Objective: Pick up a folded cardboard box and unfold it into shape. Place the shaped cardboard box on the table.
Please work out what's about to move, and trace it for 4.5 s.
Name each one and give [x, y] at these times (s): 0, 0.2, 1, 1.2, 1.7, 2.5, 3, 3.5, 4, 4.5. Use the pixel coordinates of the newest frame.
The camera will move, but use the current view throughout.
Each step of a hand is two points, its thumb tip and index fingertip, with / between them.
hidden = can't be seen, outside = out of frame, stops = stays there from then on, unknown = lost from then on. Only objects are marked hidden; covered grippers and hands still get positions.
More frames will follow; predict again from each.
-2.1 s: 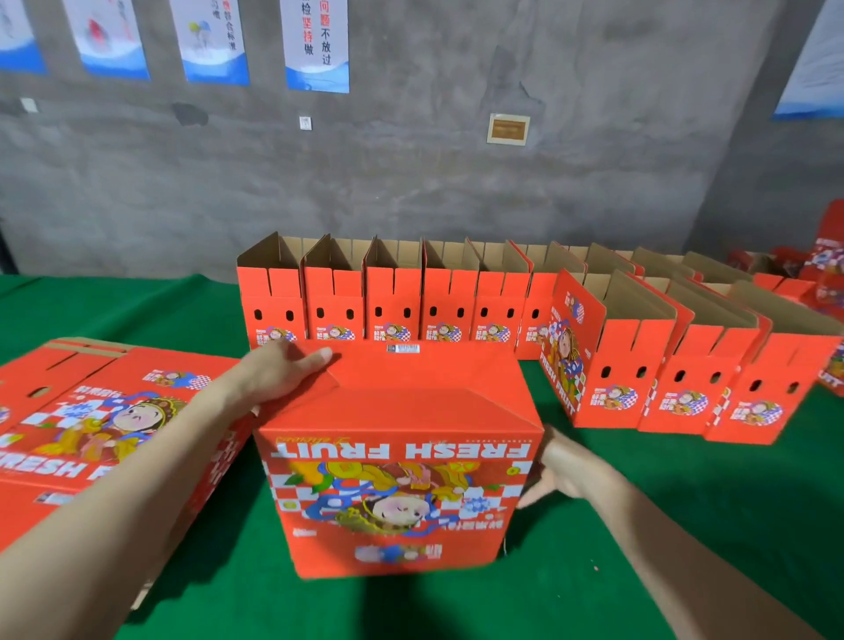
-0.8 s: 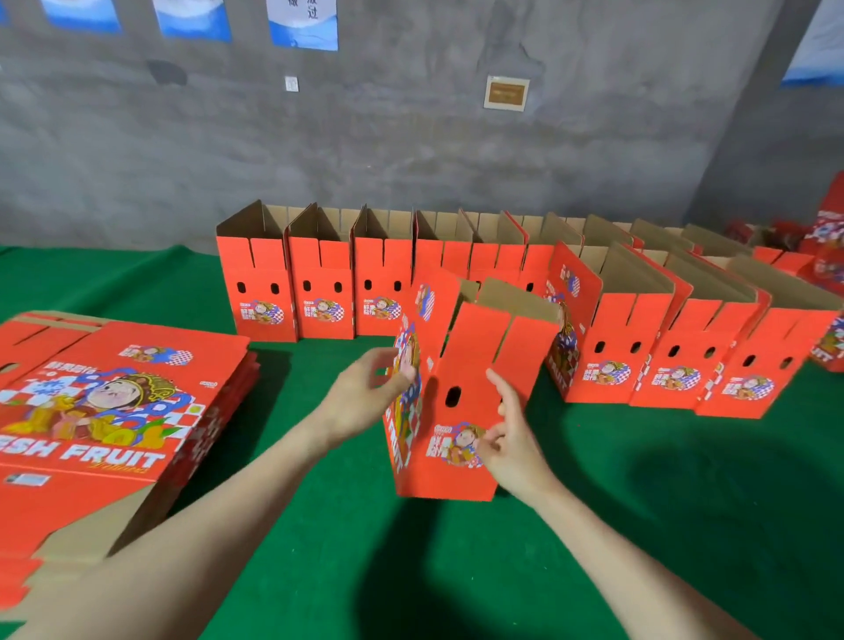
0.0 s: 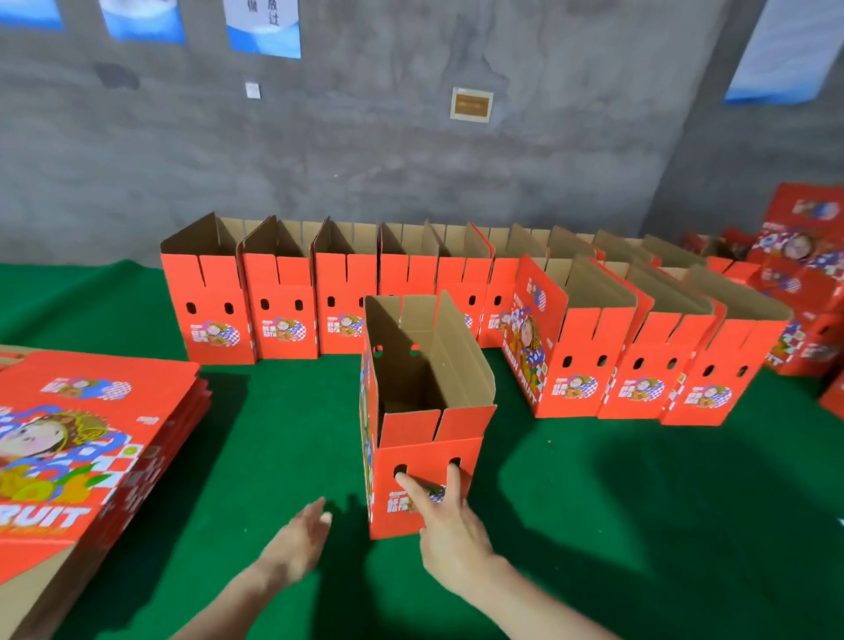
red cardboard fruit box: [425, 422] [444, 390] [527, 337] [527, 333] [509, 331] stops
red cardboard fruit box: [72, 442] [72, 442] [72, 442] [72, 442] [72, 442] outside [126, 484] [319, 410] [334, 416] [329, 454]
left hand: [326, 520]/[323, 497] [329, 544]/[336, 519] [329, 534]/[357, 515] [335, 528]/[357, 513] [329, 568]/[336, 516] [27, 546]/[16, 509] [32, 515]/[50, 469] [163, 406]/[207, 393] [307, 338]/[294, 346] [245, 387]/[280, 304]
right hand: [435, 532]/[401, 469] [465, 490]/[429, 433] [538, 412]/[515, 361] [500, 413]/[483, 367] [384, 415]/[385, 392] [170, 580]/[202, 533] [266, 468]/[257, 473] [447, 386]/[417, 401] [395, 367]/[405, 368] [416, 391]/[458, 412]

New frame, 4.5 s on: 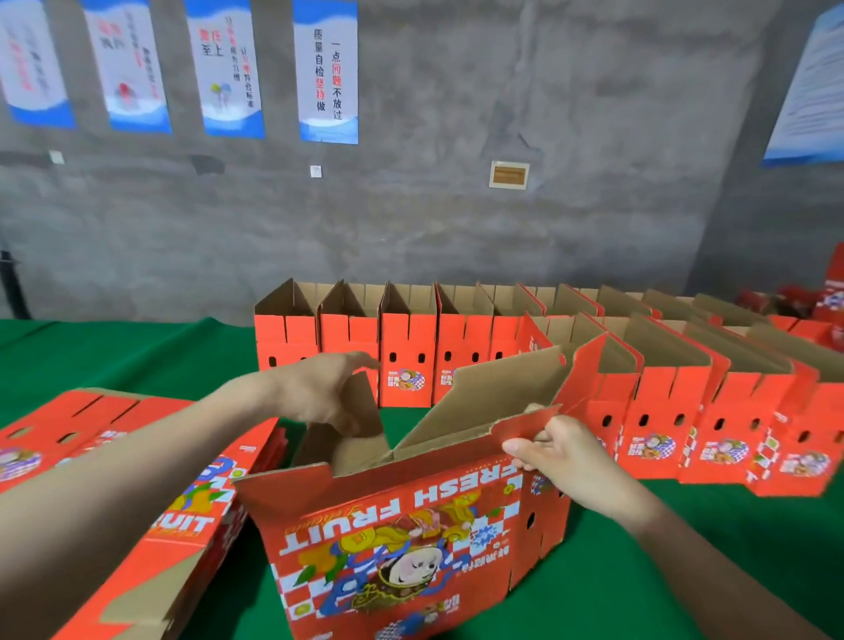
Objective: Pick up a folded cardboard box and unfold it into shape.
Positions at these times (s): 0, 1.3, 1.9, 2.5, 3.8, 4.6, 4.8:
red cardboard fruit box: [415, 501] [439, 514] [446, 528] [448, 520] [447, 522] [448, 542] [448, 547]
left hand: [354, 434]/[379, 362] [349, 451]/[344, 446] [316, 460]/[342, 405] [343, 459]/[345, 400] [385, 451]/[397, 385] [371, 443]/[384, 425] [382, 419]/[395, 420]
right hand: [501, 443]/[539, 465] [530, 458]/[529, 414] [551, 512]/[540, 467] [476, 458]/[477, 396] [525, 463]/[516, 426] [541, 421]/[530, 404] [532, 429]/[509, 425]

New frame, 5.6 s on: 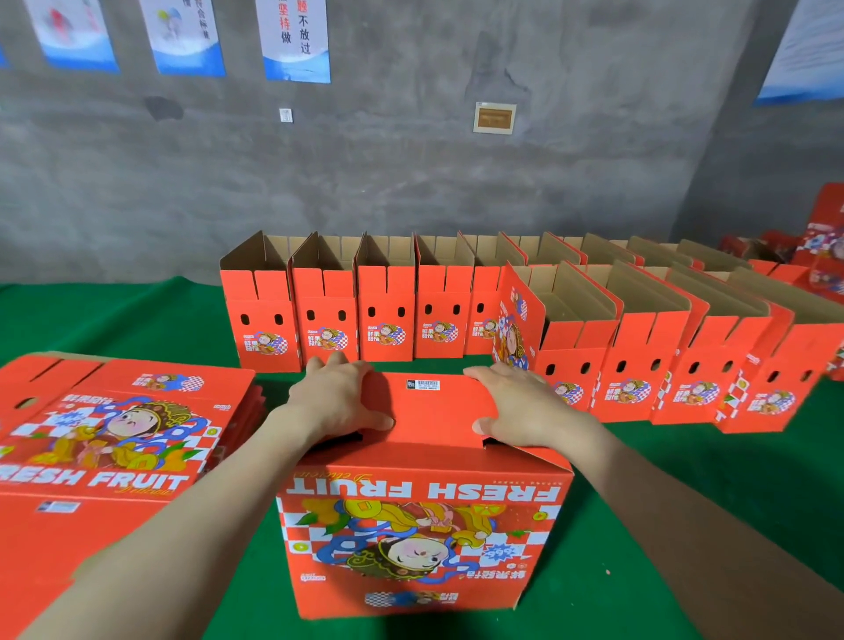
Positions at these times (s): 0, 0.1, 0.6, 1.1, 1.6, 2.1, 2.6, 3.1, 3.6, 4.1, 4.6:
red cardboard fruit box: [419, 495] [422, 495] [417, 490] [406, 470] [402, 403] [464, 384] [429, 443] [437, 433] [464, 380] hidden hidden
left hand: [394, 422]/[374, 367] [394, 423]/[374, 367] [341, 403]/[325, 366] [294, 369]/[285, 413] [260, 412]/[279, 395] [423, 434]/[393, 369] [387, 412]/[398, 375] [401, 406]/[410, 404] [376, 488]/[373, 492] unknown
right hand: [469, 420]/[462, 362] [470, 421]/[463, 362] [531, 371]/[513, 361] [513, 440]/[501, 467] [485, 452]/[498, 407] [462, 462]/[463, 423] [446, 562]/[411, 510] [433, 620]/[426, 514] [474, 474]/[444, 415] unknown

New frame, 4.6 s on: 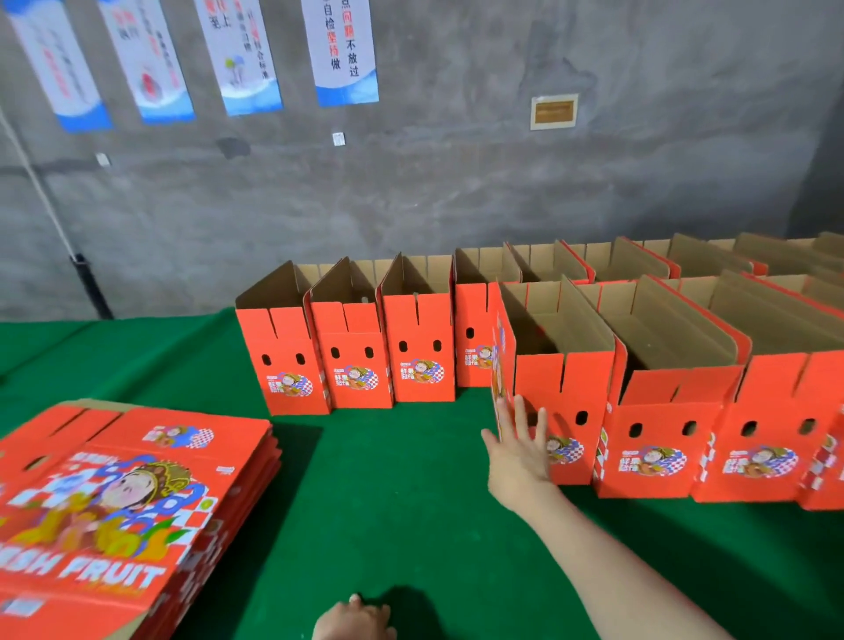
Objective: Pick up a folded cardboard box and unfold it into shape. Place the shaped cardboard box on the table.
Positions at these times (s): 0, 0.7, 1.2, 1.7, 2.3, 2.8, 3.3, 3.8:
red cardboard fruit box: [105, 515] outside [35, 595] [74, 582] [248, 538] [319, 582] outside outside

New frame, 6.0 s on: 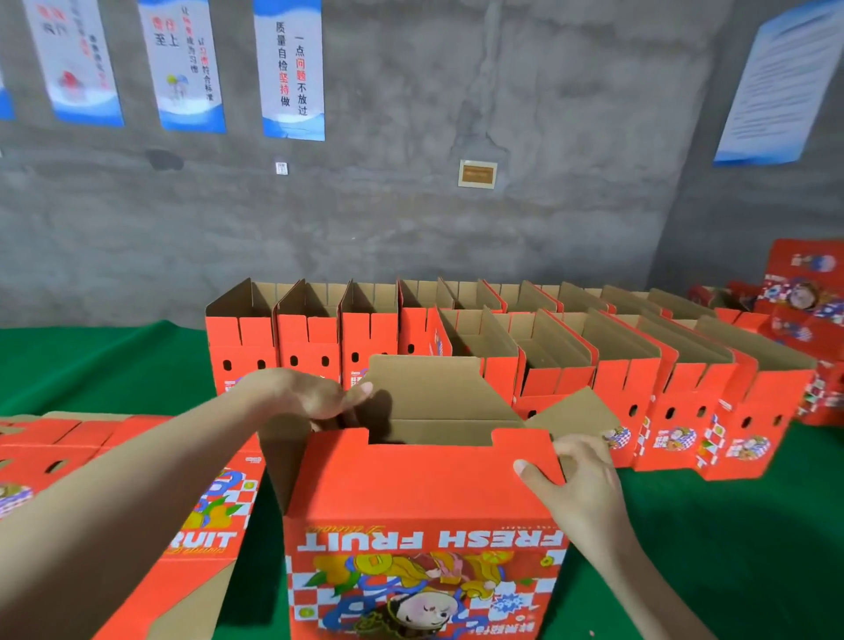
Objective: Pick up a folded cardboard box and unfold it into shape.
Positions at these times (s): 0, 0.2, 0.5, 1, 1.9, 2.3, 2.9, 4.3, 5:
red cardboard fruit box: [425, 515] [426, 520] [423, 521] [426, 526] [428, 520] [425, 530] [425, 545] [427, 551] [401, 545]
right hand: [520, 466]/[539, 456] [523, 473]/[529, 434] [526, 473]/[525, 447] [510, 475]/[494, 397] [500, 375]/[470, 398] [486, 436]/[488, 386] [505, 390]/[486, 404] [472, 461]/[454, 424] [503, 489]/[499, 530]

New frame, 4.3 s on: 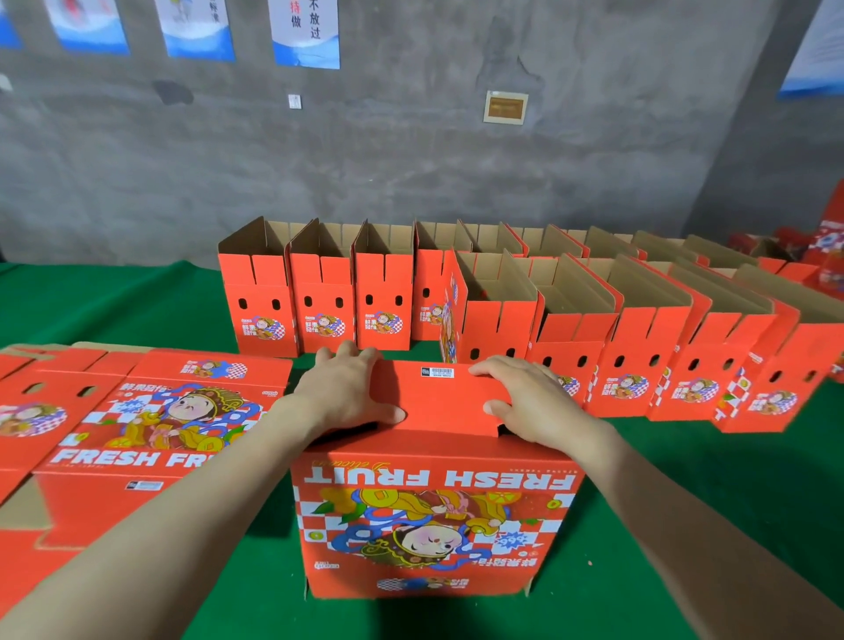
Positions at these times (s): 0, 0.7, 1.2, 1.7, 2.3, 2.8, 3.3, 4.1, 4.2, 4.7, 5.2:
red cardboard fruit box: [433, 482] [408, 475] [383, 405] [381, 410] [394, 409] [376, 413] [377, 391] [425, 335] [421, 332] [439, 338] [448, 338]
left hand: [405, 414]/[379, 355] [322, 356]/[303, 402] [240, 355]/[244, 399] [192, 386]/[220, 426] [370, 281]/[338, 278] [332, 383]/[328, 345] [328, 363]/[330, 329] [232, 436]/[217, 412] stops
right hand: [482, 400]/[465, 364] [511, 428]/[506, 467] [504, 386]/[490, 382] [450, 434]/[480, 359] [393, 475]/[370, 415] [402, 539]/[367, 485] [389, 501]/[362, 443] [432, 420]/[410, 368] [417, 413]/[404, 376] [386, 372]/[385, 348] [403, 375]/[400, 351]

